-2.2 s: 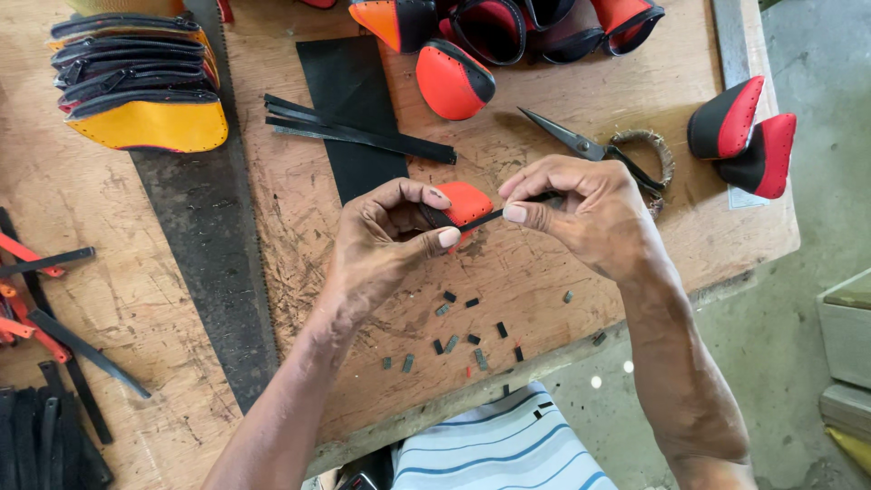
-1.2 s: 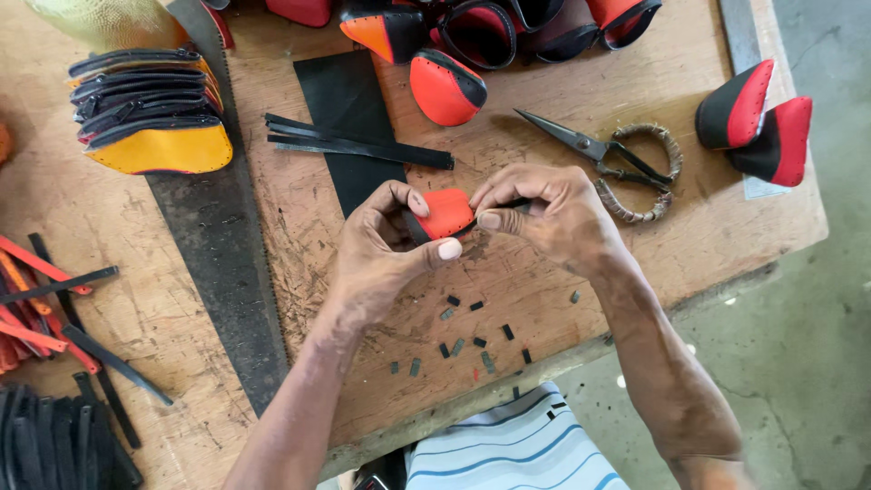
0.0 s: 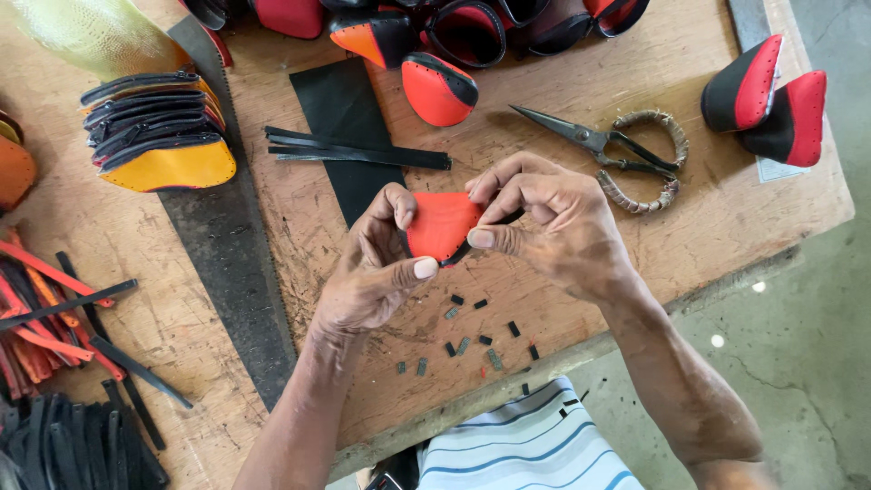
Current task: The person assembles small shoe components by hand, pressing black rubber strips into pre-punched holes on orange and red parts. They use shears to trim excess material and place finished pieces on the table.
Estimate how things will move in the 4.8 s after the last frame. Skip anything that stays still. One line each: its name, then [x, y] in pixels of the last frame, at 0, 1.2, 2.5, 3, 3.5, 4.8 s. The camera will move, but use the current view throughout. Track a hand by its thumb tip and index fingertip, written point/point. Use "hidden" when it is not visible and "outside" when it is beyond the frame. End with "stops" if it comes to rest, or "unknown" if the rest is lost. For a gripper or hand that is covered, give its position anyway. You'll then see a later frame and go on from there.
orange and black leather piece: [440, 226] [434, 240] [420, 263] [456, 259] [454, 262] [453, 216]
thin black rubber strip: [465, 248] [465, 251] [459, 263] [469, 264] [462, 267] hidden
left hand: [431, 268]/[404, 223] [435, 281]/[400, 226] [427, 322]/[409, 251] [465, 309]/[446, 259] [459, 314]/[440, 264] [473, 264]/[460, 193]
right hand: [473, 244]/[486, 229] [478, 231]/[484, 222] [460, 267]/[468, 251] [481, 244]/[486, 237] [469, 241]/[476, 239] [485, 220]/[469, 188]

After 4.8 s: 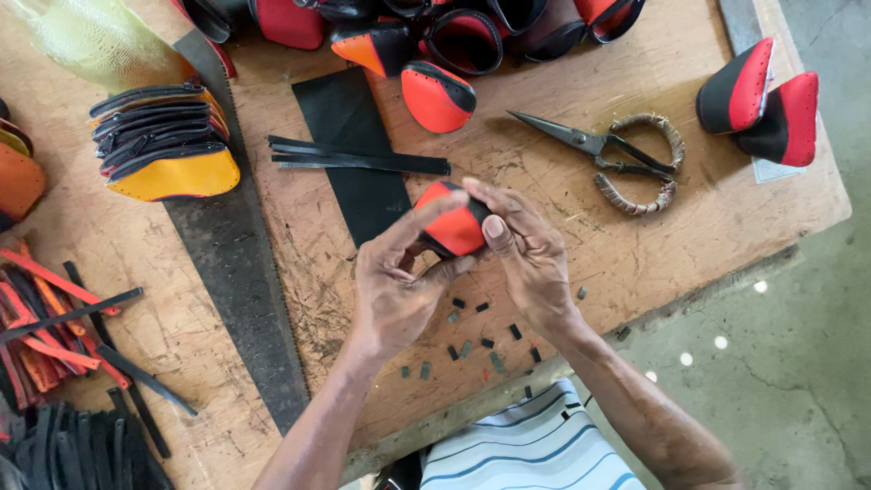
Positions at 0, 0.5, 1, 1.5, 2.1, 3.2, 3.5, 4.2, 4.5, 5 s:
orange and black leather piece: [453, 222] [500, 239] [499, 223] [477, 226] [474, 217] [468, 216] [465, 217] [466, 208] [469, 208] [449, 202]
thin black rubber strip: hidden hidden [517, 234] [485, 230] [484, 232] [485, 231] [477, 228] [479, 220] [485, 222] [462, 210]
shears with wrapped handles: [600, 147] [600, 147] [581, 215] [595, 323] [551, 335] [553, 334] [591, 313] [558, 330] [558, 326] [589, 263]
left hand: [474, 268]/[460, 199] [512, 273]/[494, 255] [484, 253]/[486, 222] [462, 242]/[459, 217] [466, 254]/[464, 213] [457, 258]/[462, 217] [447, 253]/[455, 197] [451, 252]/[447, 192] [454, 255]/[455, 197] [443, 252]/[437, 185]
right hand: [485, 225]/[469, 193] [527, 256]/[517, 209] [605, 280]/[613, 229] [570, 361]/[574, 341] [555, 382]/[556, 369] [548, 370]/[556, 363] [568, 343]/[580, 338] [560, 363]/[561, 357] [563, 354]/[563, 353] [590, 292]/[604, 281]

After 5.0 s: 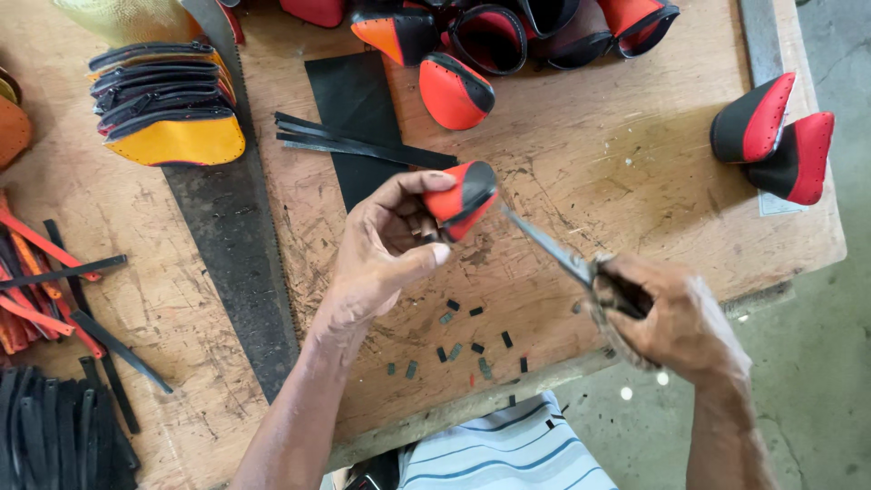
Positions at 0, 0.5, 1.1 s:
orange and black leather piece: [460, 199] [452, 191] [519, 224]
thin black rubber strip: [472, 208] [492, 211] [553, 239]
shears with wrapped handles: [591, 276] [595, 171] [595, 171]
left hand: [448, 249]/[449, 181] [399, 184]/[448, 175] [519, 243]/[484, 212]
right hand: [588, 305]/[602, 295] [576, 237]/[573, 219] [500, 269]/[507, 244]

